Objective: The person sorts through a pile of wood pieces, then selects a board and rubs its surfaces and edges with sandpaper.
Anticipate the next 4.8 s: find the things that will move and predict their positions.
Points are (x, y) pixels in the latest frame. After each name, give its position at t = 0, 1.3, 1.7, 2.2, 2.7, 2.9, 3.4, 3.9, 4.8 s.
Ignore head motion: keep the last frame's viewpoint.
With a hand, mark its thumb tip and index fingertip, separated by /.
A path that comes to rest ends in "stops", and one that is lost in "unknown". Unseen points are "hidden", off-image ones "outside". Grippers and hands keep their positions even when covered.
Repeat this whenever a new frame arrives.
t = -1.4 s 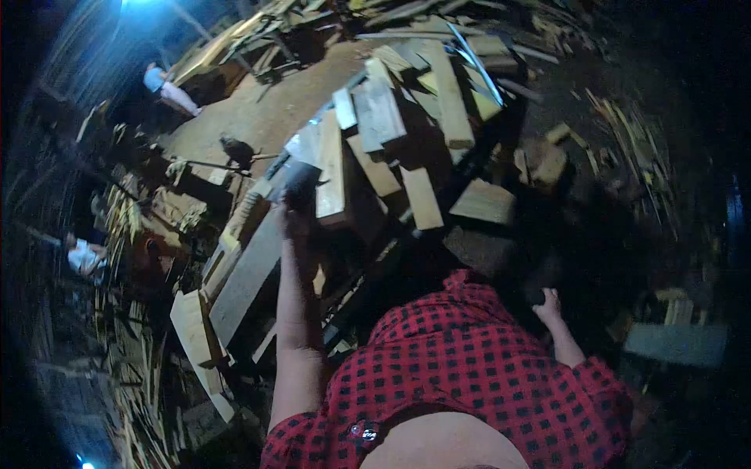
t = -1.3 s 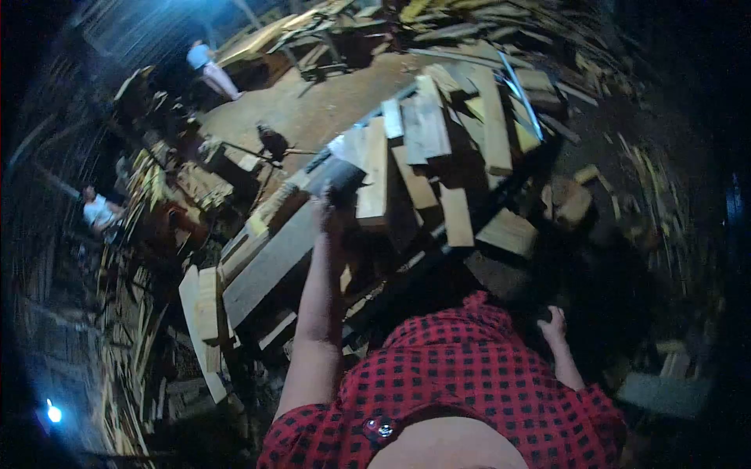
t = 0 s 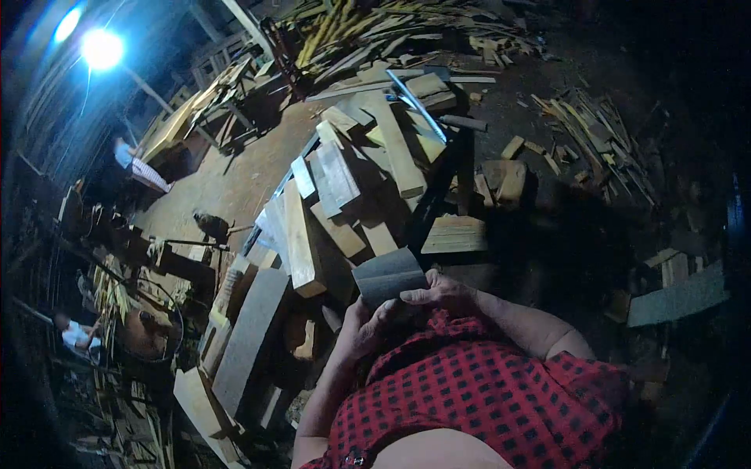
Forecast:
dark sandpaper sheet: (390, 277) hidden hidden (451, 202) (429, 123) (420, 132) stops
medium yellowish wooden plank: (300, 240) (331, 158) (369, 154) (390, 189) stops
short grey-brown wooden block: (338, 175) (338, 175) (338, 175) (338, 175) (321, 173) (318, 175) (320, 187) (326, 168) (375, 133)
left hand: (386, 302)/(387, 289) (330, 196)/(322, 179) (384, 198)/(377, 176) (360, 189)/(335, 173) (320, 191)/(319, 182) (316, 196)/(318, 185) (314, 200)/(314, 192) (324, 184)/(321, 175) (340, 179)/(323, 177)
right hand: (404, 299)/(393, 292) (471, 300)/(454, 306) (468, 278)/(450, 280) (468, 205)/(449, 211) (418, 139)/(436, 131) (410, 151)/(429, 137) (403, 157)/(419, 142) (403, 156)/(419, 143) (413, 153)/(431, 149)

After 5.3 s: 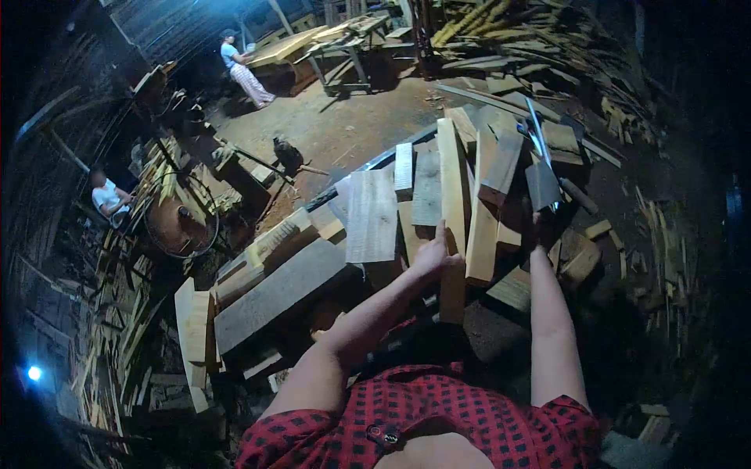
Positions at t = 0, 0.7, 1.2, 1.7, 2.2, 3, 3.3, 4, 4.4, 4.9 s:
dark sandpaper sheet: (542, 185) (542, 184) (538, 181) (513, 183) (367, 224) (274, 331) (313, 278) (389, 184) (268, 330) (391, 185)
long light wooden board: (453, 215) (452, 213) (422, 216) (339, 297) (313, 299) (312, 287) (314, 285) (313, 286) (322, 277) (321, 279)
left hand: (459, 258)/(437, 219) (450, 249)/(437, 246) (408, 237)/(410, 225) (294, 349)/(310, 318) (227, 362)/(255, 335) (248, 355)/(244, 339) (247, 347)/(250, 333) stops
right hand: (514, 201)/(531, 203) (512, 198)/(528, 202) (516, 197)/(531, 203) (510, 202)/(515, 198) (375, 247)/(374, 232) (282, 340)/(264, 326) (316, 287)/(304, 272) (392, 197)/(388, 181) (287, 343)/(266, 327) (387, 192)/(383, 178)

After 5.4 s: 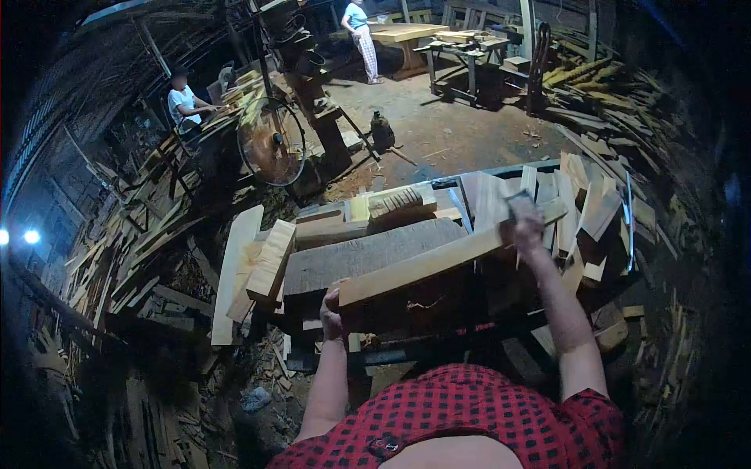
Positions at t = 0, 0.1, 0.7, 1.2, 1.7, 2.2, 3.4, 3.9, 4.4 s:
dark sandpaper sheet: (520, 209) (449, 244) (520, 204) (363, 289) (523, 201) (405, 266) (438, 256) (532, 211) (427, 260)
right hand: (513, 216)/(508, 203) (448, 255)/(444, 247) (516, 213)/(514, 205) (384, 306)/(366, 289) (511, 209)/(513, 197) (418, 282)/(405, 266) (443, 274)/(434, 256) (523, 214)/(522, 206) (432, 276)/(425, 263)

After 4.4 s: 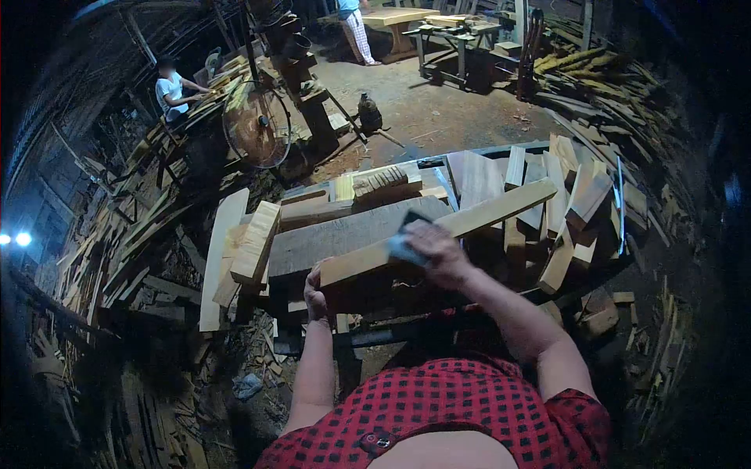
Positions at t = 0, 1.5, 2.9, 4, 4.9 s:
dark sandpaper sheet: (411, 237) (458, 212) (386, 270) (454, 239) (436, 240)
left hand: (319, 273)/(329, 262) (302, 271)/(320, 262) (312, 273)/(323, 262) (312, 268)/(326, 259) (320, 288)/(331, 285)
right hand: (417, 254)/(409, 240) (458, 223)/(451, 214) (403, 288)/(390, 269) (468, 239)/(455, 235) (458, 238)/(438, 235)

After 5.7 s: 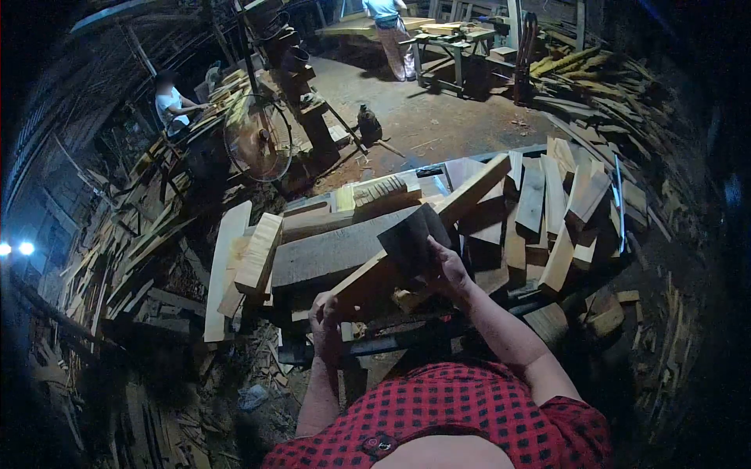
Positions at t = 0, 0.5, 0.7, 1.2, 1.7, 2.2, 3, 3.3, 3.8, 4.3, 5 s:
dark sandpaper sheet: (414, 242) (404, 269) (411, 280) (331, 310) (512, 211) (415, 284) (504, 219) (399, 292) (425, 266) (525, 211) (521, 221)
long light wooden board: (422, 234) (431, 246) (438, 257) (426, 266) (417, 269) (425, 263) (425, 265) (425, 265) (430, 265) (433, 263) (439, 260)
left hand: (336, 307)/(337, 296) (324, 312)/(330, 307) (315, 307)/(324, 294) (335, 311)/(327, 299) (307, 304)/(327, 298) (308, 307)/(326, 297) (308, 305)/(325, 297) (310, 312)/(326, 301) (313, 310)/(331, 301) (309, 302)/(331, 298) (330, 307)/(335, 288)
right hand: (431, 241)/(415, 240) (419, 260)/(407, 261) (420, 276)/(410, 275) (349, 326)/(330, 311) (506, 219)/(505, 208) (426, 295)/(414, 276) (495, 227)/(498, 215) (413, 305)/(399, 288) (437, 281)/(428, 264) (518, 224)/(521, 209) (511, 230)/(511, 221)

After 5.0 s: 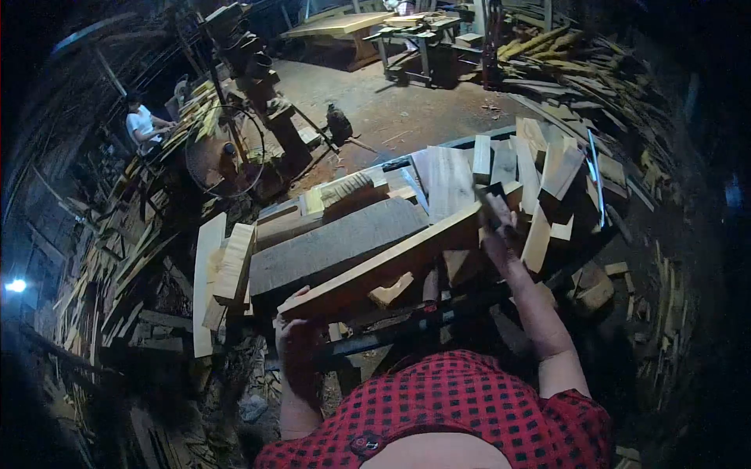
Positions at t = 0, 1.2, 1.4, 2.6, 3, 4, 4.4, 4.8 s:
dark sandpaper sheet: (489, 205) (406, 259) (470, 210) (425, 231) (451, 204) (445, 79) (500, 183) (516, 192)
long light wooden board: (406, 253) (406, 257) (411, 246) (414, 243) (415, 244) (439, 131) (467, 187) (499, 200)
left hand: (301, 311)/(306, 292) (315, 319)/(317, 303) (301, 302)/(310, 289) (291, 308)/(309, 312) (294, 322)/(316, 294) (410, 308)/(396, 261) (472, 307)/(451, 253) (496, 290)/(489, 245)
right hand: (480, 215)/(479, 206) (416, 273)/(402, 257) (461, 221)/(456, 208) (432, 245)/(422, 225) (454, 223)/(447, 205) (418, 117)/(432, 98) (473, 172)/(459, 179) (515, 186)/(505, 185)

